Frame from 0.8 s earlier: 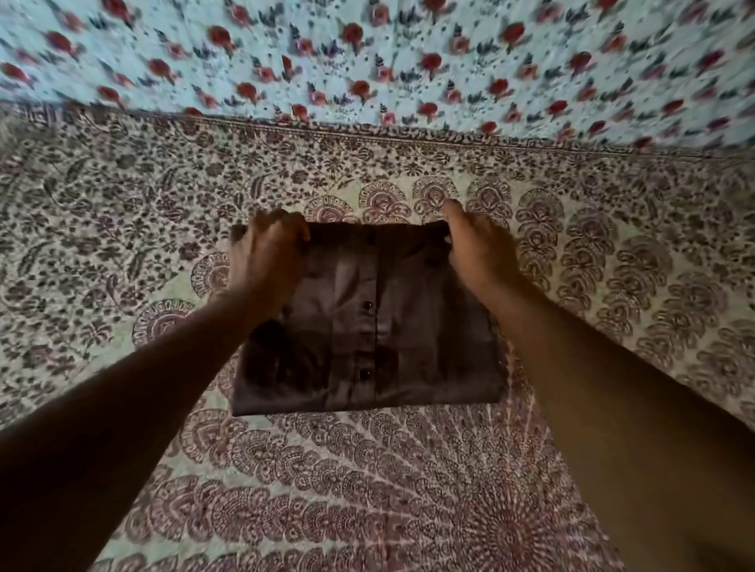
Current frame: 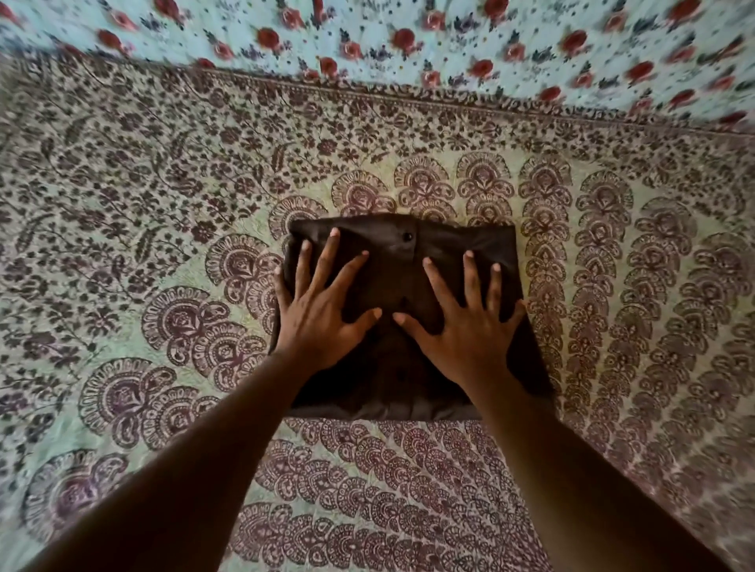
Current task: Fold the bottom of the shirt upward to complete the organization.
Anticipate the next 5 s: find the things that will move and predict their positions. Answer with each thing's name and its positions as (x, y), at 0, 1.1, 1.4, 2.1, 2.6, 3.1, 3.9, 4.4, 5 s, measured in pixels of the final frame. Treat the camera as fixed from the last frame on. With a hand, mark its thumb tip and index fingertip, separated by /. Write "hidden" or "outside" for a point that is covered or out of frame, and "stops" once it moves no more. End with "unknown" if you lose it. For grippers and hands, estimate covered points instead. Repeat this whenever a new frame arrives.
folded dark brown shirt: (407, 316) (430, 352) outside outside outside outside outside outside outside
left hand: (382, 308)/(360, 252) (269, 383)/(287, 367) (215, 413)/(302, 412) outside outside outside outside outside outside
right hand: (398, 313)/(432, 258) (407, 313)/(438, 287) (482, 564)/(432, 380) outside outside outside outside outside outside

